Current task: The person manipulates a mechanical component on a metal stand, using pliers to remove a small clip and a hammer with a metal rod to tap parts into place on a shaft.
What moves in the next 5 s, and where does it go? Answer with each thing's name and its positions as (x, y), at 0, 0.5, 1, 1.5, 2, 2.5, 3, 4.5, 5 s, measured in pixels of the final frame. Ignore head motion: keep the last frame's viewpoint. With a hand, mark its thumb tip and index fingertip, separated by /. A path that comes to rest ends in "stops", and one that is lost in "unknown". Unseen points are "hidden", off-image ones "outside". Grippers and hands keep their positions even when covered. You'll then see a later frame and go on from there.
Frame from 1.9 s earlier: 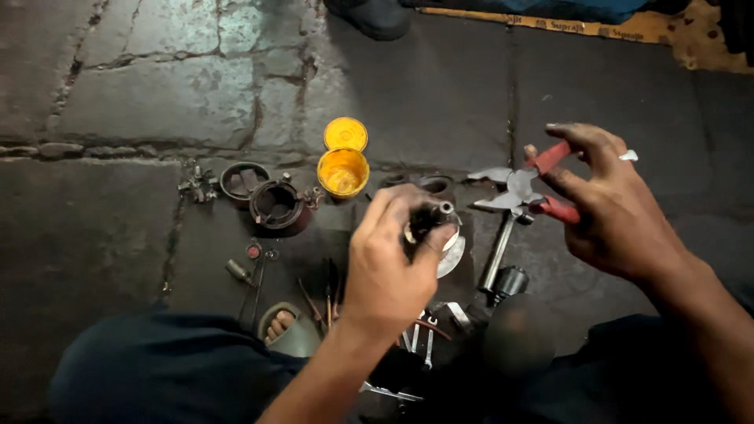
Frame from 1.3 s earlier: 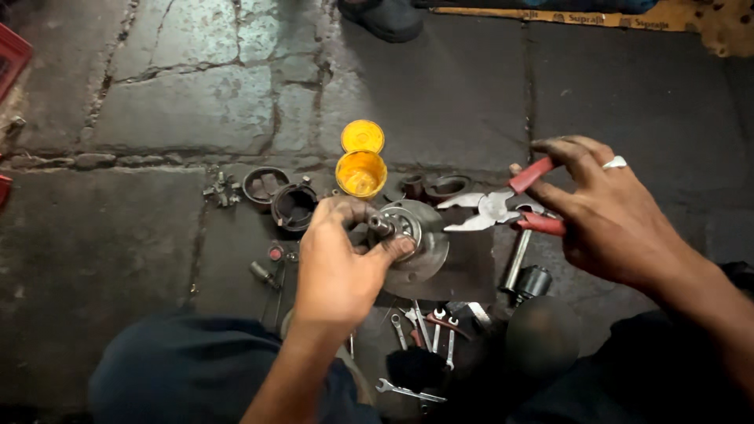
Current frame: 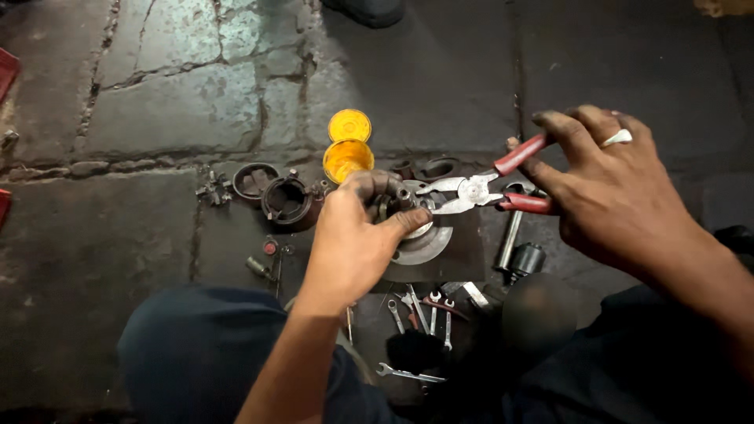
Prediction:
red-handled pliers: (477, 191) (482, 186) (482, 183) (485, 181) (480, 185) (478, 185) (472, 199) (438, 155) (440, 153)
starter motor armature with pinion gear and flange: (413, 226) (403, 220) (419, 222) (419, 220) (423, 216) (425, 212) (430, 220) (399, 178) (403, 180)
left hand: (426, 216)/(402, 189) (407, 218)/(387, 178) (407, 208)/(421, 141) (394, 204)/(415, 143) (400, 202)/(426, 136) (402, 205)/(431, 143) (422, 202)/(440, 160) (442, 204)/(400, 171) (430, 222)/(396, 177)
right hand: (555, 194)/(529, 154) (569, 197)/(536, 155) (569, 194)/(535, 153) (576, 199)/(539, 153) (565, 205)/(533, 157) (565, 195)/(531, 148) (559, 216)/(537, 182) (497, 240)/(496, 200) (507, 236)/(503, 180)

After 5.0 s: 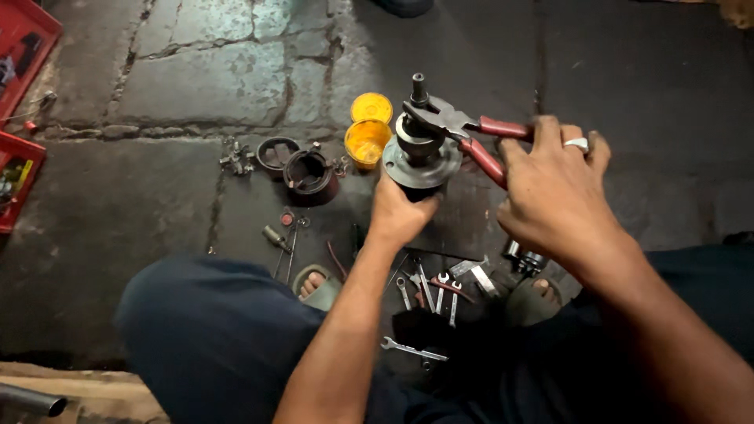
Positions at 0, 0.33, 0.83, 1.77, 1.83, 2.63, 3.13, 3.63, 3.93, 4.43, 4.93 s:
red-handled pliers: (457, 124) (469, 123) (476, 114) (458, 132) (458, 129) (453, 137) (453, 132) (454, 128) (463, 133) (463, 125) (511, 252)
starter motor armature with pinion gear and flange: (421, 153) (431, 151) (437, 142) (418, 154) (416, 153) (418, 152) (417, 149) (417, 146) (422, 148) (418, 150) (413, 144)
left hand: (442, 194)/(414, 150) (460, 192)/(404, 142) (449, 193)/(401, 136) (453, 191)/(433, 156) (450, 191)/(428, 153) (445, 193)/(424, 154) (458, 181)/(423, 147) (454, 180)/(423, 147) (456, 183)/(414, 140) (453, 180)/(427, 145) (450, 174)/(423, 135)
right hand: (513, 203)/(513, 152) (510, 204)/(514, 157) (511, 205)/(522, 155) (514, 201)/(501, 160) (507, 203)/(501, 162) (507, 203)/(499, 174) (496, 222)/(491, 171) (489, 202)/(494, 169) (492, 214)/(498, 177) (500, 214)/(510, 138) (542, 259)/(541, 245)

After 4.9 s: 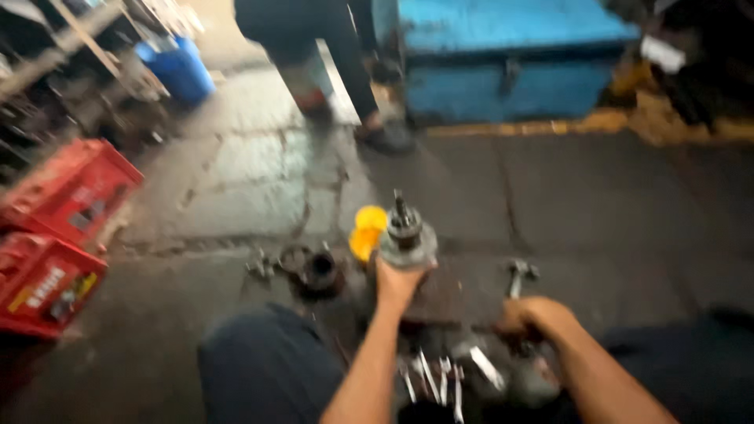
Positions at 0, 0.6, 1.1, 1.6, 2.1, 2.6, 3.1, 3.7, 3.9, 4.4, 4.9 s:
red-handled pliers: (500, 330) (483, 318) hidden hidden hidden (462, 293) stops
left hand: (435, 260)/(413, 234) (433, 256)/(407, 234) (435, 261)/(413, 232) (436, 270)/(421, 241) (436, 273)/(421, 241) (438, 272)/(423, 235) (433, 270)/(416, 237) (437, 272)/(425, 243) (438, 274)/(426, 245) (438, 277)/(425, 241) (439, 277)/(424, 239)
right hand: (521, 330)/(522, 321) (502, 352)/(501, 348) (437, 205)/(436, 168) (407, 214)/(415, 160) (429, 213)/(411, 155) (441, 226)/(421, 155) (447, 219)/(443, 163) (416, 214)/(415, 198) (417, 213)/(417, 202) (420, 217)/(421, 200) (422, 218)/(423, 200)

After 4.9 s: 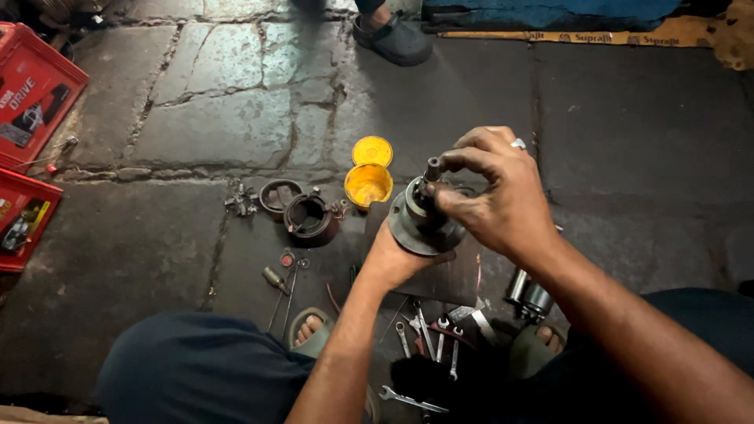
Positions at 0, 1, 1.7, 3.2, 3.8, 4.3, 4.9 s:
starter motor armature with pinion gear and flange: (425, 216) (441, 215) (431, 213) (438, 216) (440, 211) (442, 208) (449, 212)
left hand: (454, 257)/(437, 204) (464, 254)/(450, 196) (462, 252)/(444, 201) (458, 268)/(449, 193) (456, 263)/(437, 189) (461, 252)/(441, 189) (473, 248)/(423, 195)
right hand: (440, 193)/(442, 164) (457, 197)/(462, 167) (439, 202)/(437, 166) (422, 232)/(464, 126) (420, 232)/(464, 135) (417, 220)/(487, 128) (433, 209)/(488, 127)

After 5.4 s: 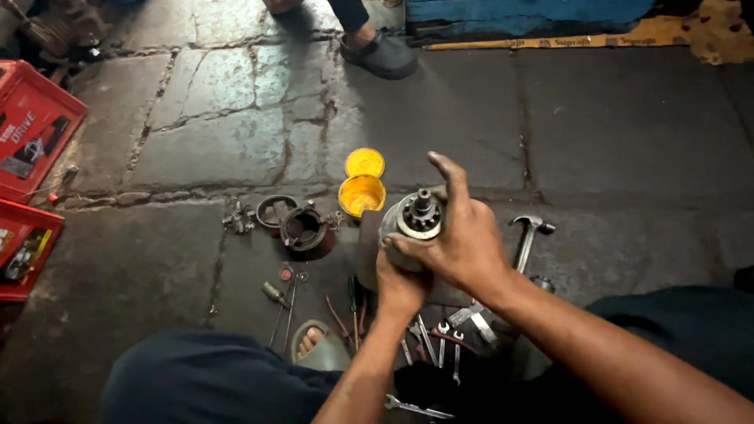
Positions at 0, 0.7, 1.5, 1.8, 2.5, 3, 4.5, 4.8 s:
starter motor armature with pinion gear and flange: (417, 230) (417, 231) (423, 232) (417, 231) (429, 226) (431, 220) (437, 227) (433, 232)
left hand: (432, 252)/(423, 228) (441, 259)/(422, 226) (448, 268)/(427, 212) (411, 243)/(408, 227) (454, 261)/(433, 214) (456, 255)/(429, 206) (450, 241)/(420, 220) (453, 248)/(423, 217)
right hand: (393, 241)/(438, 152) (400, 251)/(434, 150) (411, 251)/(425, 142) (391, 246)/(437, 156) (415, 235)/(422, 197) (417, 234)/(418, 199) (408, 217)/(432, 199) (410, 234)/(430, 200)

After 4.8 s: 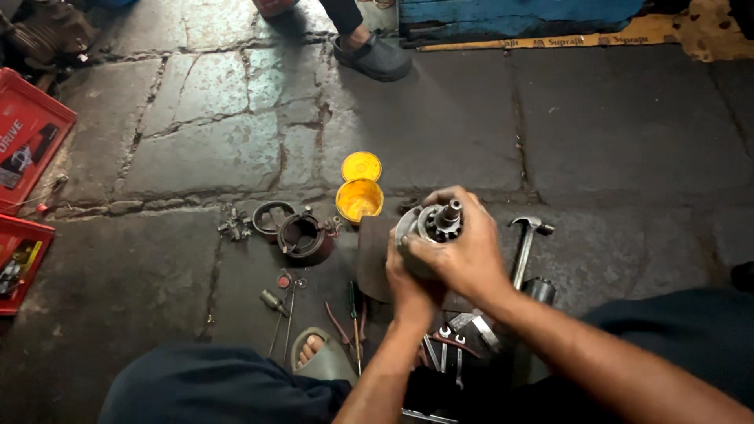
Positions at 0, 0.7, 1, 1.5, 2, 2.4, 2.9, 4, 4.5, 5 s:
starter motor armature with pinion gear and flange: (432, 237) (424, 241) (423, 251) (429, 228) (438, 237) (429, 237) (436, 222) (430, 231) (428, 236) (431, 223)
left hand: (452, 252)/(420, 222) (440, 269)/(436, 229) (430, 288)/(437, 246) (450, 249)/(417, 221) (456, 271)/(434, 213) (446, 278)/(439, 232) (456, 238)/(415, 217) (447, 241)/(409, 217) (444, 279)/(438, 220) (458, 245)/(413, 214)
right hand: (409, 240)/(429, 205) (417, 260)/(406, 223) (421, 275)/(406, 237) (397, 228)/(423, 198) (423, 232)/(422, 213) (404, 248)/(408, 219) (405, 207)/(426, 192) (403, 216)/(426, 201) (410, 237)/(411, 215) (410, 210)/(424, 193)

